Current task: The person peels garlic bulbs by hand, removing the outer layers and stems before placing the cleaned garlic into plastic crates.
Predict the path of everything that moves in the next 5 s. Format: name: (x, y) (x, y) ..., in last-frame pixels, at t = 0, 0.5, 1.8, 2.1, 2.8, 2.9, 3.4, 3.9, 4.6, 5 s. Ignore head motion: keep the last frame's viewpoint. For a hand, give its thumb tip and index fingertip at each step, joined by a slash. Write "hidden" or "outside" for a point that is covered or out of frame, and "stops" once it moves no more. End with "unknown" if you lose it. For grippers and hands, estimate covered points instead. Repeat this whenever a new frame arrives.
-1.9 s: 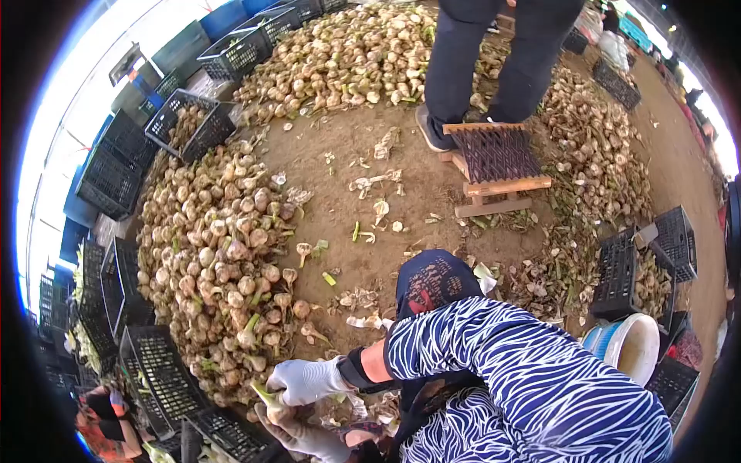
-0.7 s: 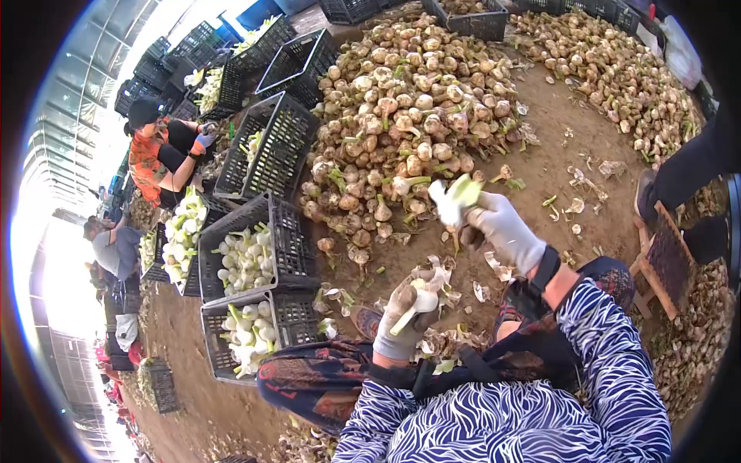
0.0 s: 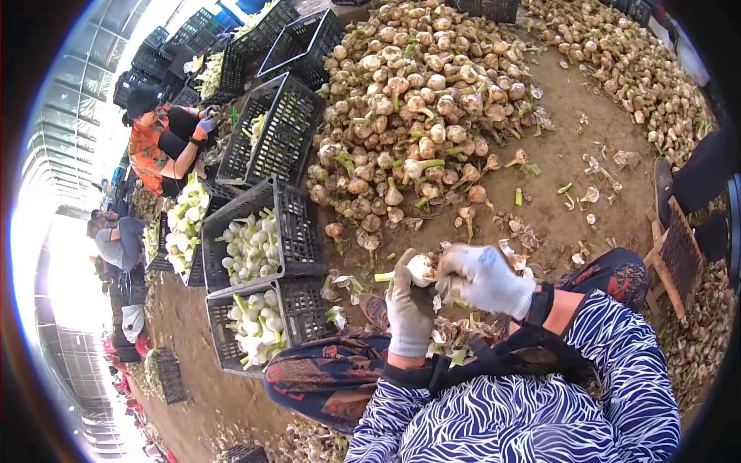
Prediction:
garlic bulb: (420, 270) (408, 289) hidden hidden hidden hidden hidden hidden hidden hidden
garlic bulb: (368, 240) (368, 240) (361, 234) (391, 240) (463, 248) (468, 250) (467, 256) (450, 252) (448, 293) (438, 277)
left hand: (396, 267)/(410, 250) (380, 278)/(395, 280) (371, 234)/(361, 233) (395, 238)/(392, 235) (468, 254)/(448, 237) (473, 256)/(454, 239) (468, 259)/(445, 240) (436, 261)/(438, 243) (422, 271)/(454, 275) (410, 266)/(432, 261)
right hand: (440, 286)/(444, 274) (448, 284)/(417, 254) (451, 292)/(439, 269) (454, 290)/(457, 277) (471, 240)/(472, 239) (476, 242)/(478, 243) (482, 252)/(477, 247) (467, 258)/(463, 245) (483, 258)/(481, 228) (454, 279)/(458, 266)

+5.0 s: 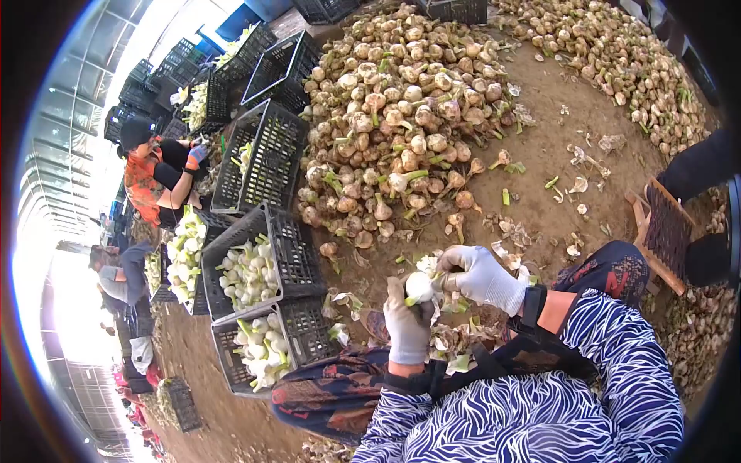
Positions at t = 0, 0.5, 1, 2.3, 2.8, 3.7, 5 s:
garlic bulb: (419, 286) (421, 290) (402, 301) hidden hidden hidden hidden
garlic bulb: (456, 220) (456, 220) (456, 220) hidden (438, 268) (433, 273) (431, 288)
left hand: (391, 277)/(413, 271) (401, 282)/(405, 261) (389, 295)/(397, 273) (462, 245)/(461, 230) (457, 268)/(439, 248) (454, 284)/(428, 261) (405, 274)/(448, 279)
right hand: (436, 286)/(439, 273) (461, 235)/(459, 226) (429, 290)/(401, 273) (461, 230)/(458, 200) (444, 248)/(444, 247) (463, 272)/(450, 267) (458, 285)/(448, 290)

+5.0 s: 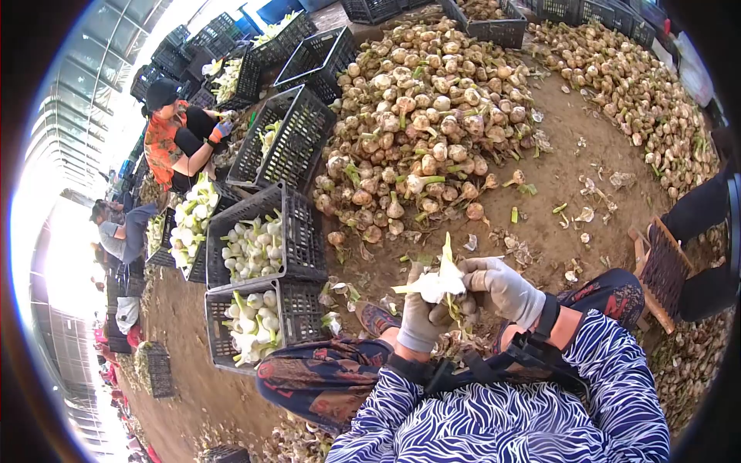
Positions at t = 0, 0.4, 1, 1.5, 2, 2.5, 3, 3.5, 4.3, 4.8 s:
garlic bulb: (432, 287) (459, 322) (439, 262) (405, 290) (392, 277) hidden hidden hidden hidden hidden
garlic bulb: hidden hidden hidden hidden hidden hidden (409, 255) (451, 258) (447, 275) (428, 273)
left hand: (413, 264)/(453, 275) (456, 315)/(468, 314) (426, 281)/(433, 260) (392, 271)/(412, 253) (378, 264)/(394, 253) (338, 232)/(337, 230) (413, 247)/(409, 246) (429, 250)/(446, 239) (423, 264)/(442, 260) (411, 272)/(422, 255)
right hand: (464, 279)/(453, 282) (484, 231)/(473, 229) (452, 280)/(452, 269) (476, 259)/(467, 243) (449, 321)/(444, 313) (438, 295)/(448, 283) (446, 284)/(445, 256) (453, 255)/(453, 251) (465, 269)/(460, 262) (450, 291)/(447, 278)

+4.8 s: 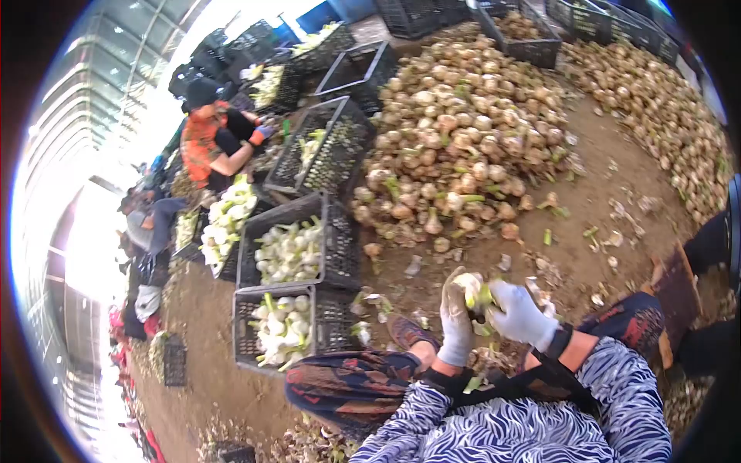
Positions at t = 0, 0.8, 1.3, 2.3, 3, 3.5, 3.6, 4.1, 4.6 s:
garlic bulb: (468, 288) (456, 302) (469, 306) (480, 288) (342, 337) hidden hidden hidden hidden
left hand: (453, 286)/(463, 271) (431, 282)/(457, 291) (450, 283)/(470, 301) (474, 295)/(485, 303) (351, 351)/(346, 307) (272, 248)/(262, 247) (295, 236)/(282, 233) (440, 206)/(436, 202) (454, 212)/(452, 208)
right hand: (487, 306)/(485, 293) (467, 323)/(474, 292) (486, 306)/(480, 292) (501, 269)/(492, 270) (520, 288)/(490, 247) (652, 210)/(647, 198) (647, 249)/(646, 238) (668, 159)/(662, 155) (512, 230)/(506, 219)

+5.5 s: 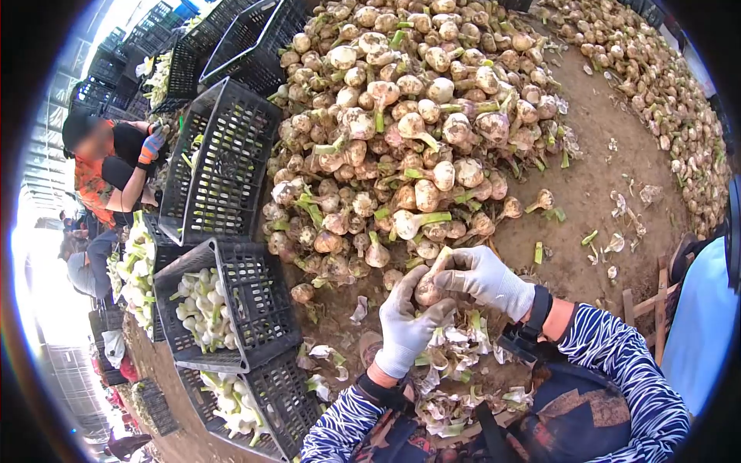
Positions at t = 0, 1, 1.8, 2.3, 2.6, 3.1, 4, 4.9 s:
garlic bulb: (428, 289) (402, 298) (441, 337) (417, 275) (404, 299) (392, 311) (400, 326) (416, 325)
garlic bulb: (544, 200) (544, 200) (544, 200) (544, 200) (544, 200) (544, 200) (544, 199) (409, 292)
left hand: (449, 300)/(427, 269) (376, 286)/(406, 287) (438, 345)/(448, 316) (395, 310)/(399, 274) (377, 285)/(404, 275) (370, 299)/(384, 267) (399, 310)/(403, 273) (420, 298)/(404, 277)
right hand: (436, 279)/(436, 280) (432, 290)/(433, 287) (446, 247)/(437, 241) (437, 284)/(434, 281) (428, 307)/(424, 299) (416, 335)/(415, 304) (524, 220)/(527, 202) (419, 290)/(409, 277)

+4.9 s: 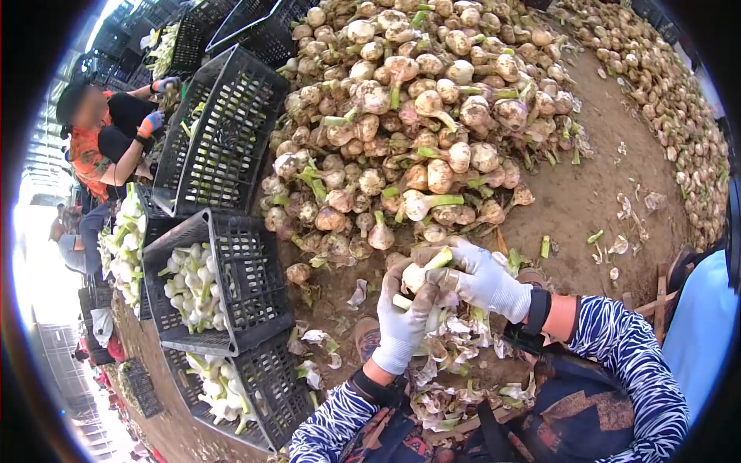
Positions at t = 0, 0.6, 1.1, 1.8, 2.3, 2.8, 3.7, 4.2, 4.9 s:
garlic bulb: (421, 313) (412, 316) (415, 319) (420, 315) (416, 350) (413, 348) (410, 332) (402, 332) (382, 328)
garlic bulb: (417, 277) (400, 278) (417, 275) (421, 278) (450, 324) (436, 322) (426, 296) (402, 301) (372, 297)
left hand: (432, 282)/(415, 259) (421, 289)/(404, 264) (397, 269)/(423, 259) (407, 271)/(419, 256) (434, 321)/(453, 310) (426, 331)/(442, 309) (416, 298)/(429, 291) (391, 281)/(417, 273) (353, 281)/(390, 270)
right hand: (433, 273)/(421, 259) (440, 277)/(423, 268) (437, 271)/(432, 266) (445, 295)/(432, 282) (496, 275)/(485, 278) (521, 273)/(519, 250) (448, 282)/(447, 282) (469, 258)/(468, 249) (441, 368)/(431, 347)

